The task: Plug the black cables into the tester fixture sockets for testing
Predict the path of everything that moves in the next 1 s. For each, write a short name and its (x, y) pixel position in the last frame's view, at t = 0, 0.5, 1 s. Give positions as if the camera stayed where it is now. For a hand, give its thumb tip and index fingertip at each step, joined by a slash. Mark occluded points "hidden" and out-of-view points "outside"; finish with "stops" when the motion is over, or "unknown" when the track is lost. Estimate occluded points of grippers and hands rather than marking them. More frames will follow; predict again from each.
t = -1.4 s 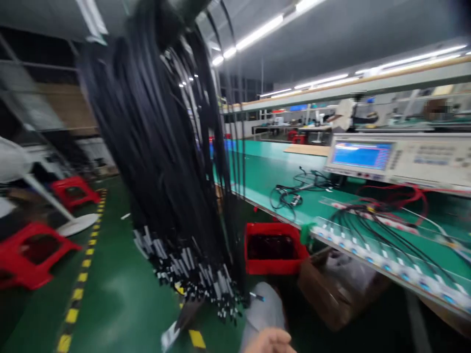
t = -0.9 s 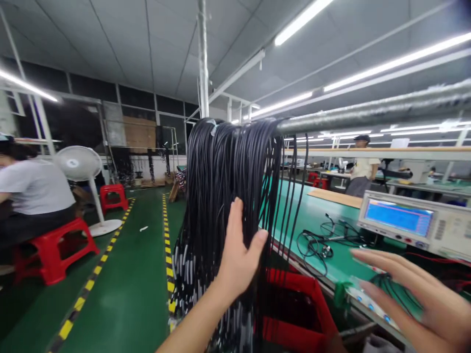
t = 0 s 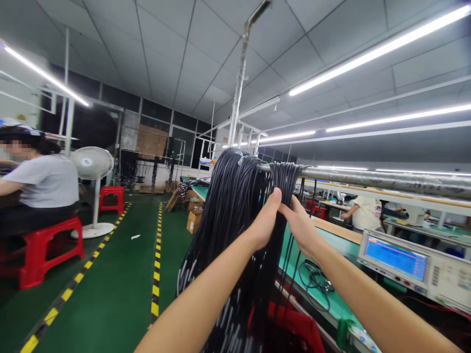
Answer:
thick bundle of black cables: (281, 211) (287, 220) (289, 235)
left hand: (276, 188)/(294, 190) (244, 226)/(242, 212) (246, 221)/(241, 200)
right hand: (274, 201)/(274, 189) (275, 213)/(275, 210) (277, 233)/(276, 239)

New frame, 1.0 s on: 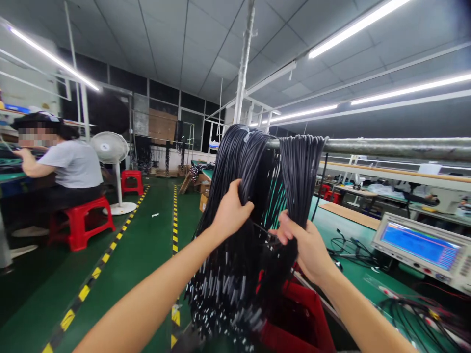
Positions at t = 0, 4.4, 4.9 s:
thick bundle of black cables: (297, 216) outside (385, 236)
left hand: (250, 201)/(245, 179) (379, 313)/(366, 272) (444, 318)/(395, 297)
right hand: (282, 212)/(281, 219) outside unknown

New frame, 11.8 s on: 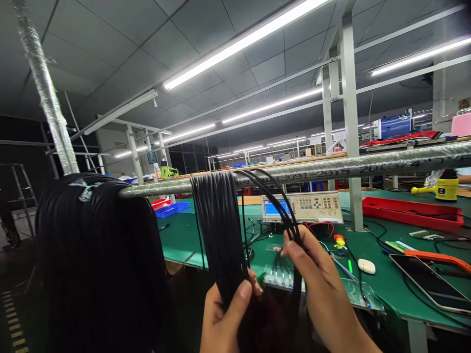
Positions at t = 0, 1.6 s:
small bunch of blue-tipped black cables: (291, 230) (264, 237)
left hand: (250, 277)/(253, 280) (257, 279)/(257, 294)
right hand: (284, 241)/(280, 257) (241, 260)/(239, 261)

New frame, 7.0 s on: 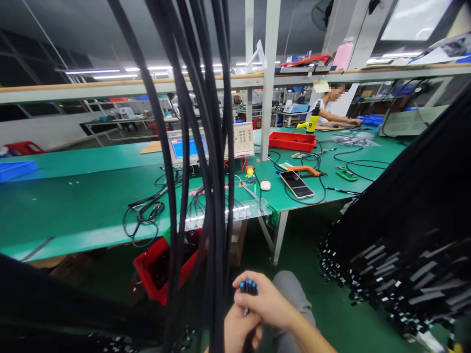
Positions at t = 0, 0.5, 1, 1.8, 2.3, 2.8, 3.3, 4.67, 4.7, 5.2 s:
small bunch of blue-tipped black cables: (210, 186) (206, 188) (229, 195) (245, 184) (265, 175) (293, 170) (307, 166) (272, 168) (273, 168) (257, 168)
single black cable: hidden hidden hidden hidden hidden hidden hidden (231, 252) (229, 252) (244, 237)
left hand: (262, 304)/(261, 307) (257, 299)/(264, 313) (244, 290)/(246, 295) (236, 271)/(236, 272) (240, 262)/(239, 260) (240, 259)/(239, 257) (241, 256)/(240, 252) (235, 260)/(234, 259) (235, 260)/(234, 259) unknown
right hand: (237, 296)/(236, 285) (248, 265)/(242, 257) (247, 271)/(244, 280) (255, 233)/(256, 239) (247, 226)/(249, 234) (245, 220)/(244, 226) (237, 239)/(235, 244) (232, 242)/(228, 246) (232, 244)/(227, 247) (234, 244)/(232, 239)

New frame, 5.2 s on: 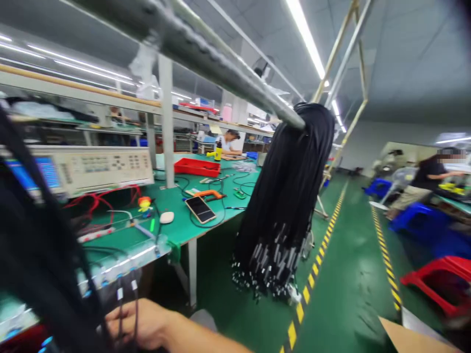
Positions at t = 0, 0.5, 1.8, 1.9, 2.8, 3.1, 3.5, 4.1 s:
small bunch of blue-tipped black cables: (147, 208) (124, 211) (182, 203) (183, 203) (177, 203) (179, 202) stops
single black cable: hidden (109, 318) (99, 318) (99, 318) (103, 321) hidden hidden hidden
single black cable: hidden hidden hidden hidden hidden (69, 347) (75, 339) (78, 335)
right hand: (96, 340)/(99, 329) (100, 313)/(101, 318) (99, 312)/(102, 305) (100, 309)/(102, 303) unknown

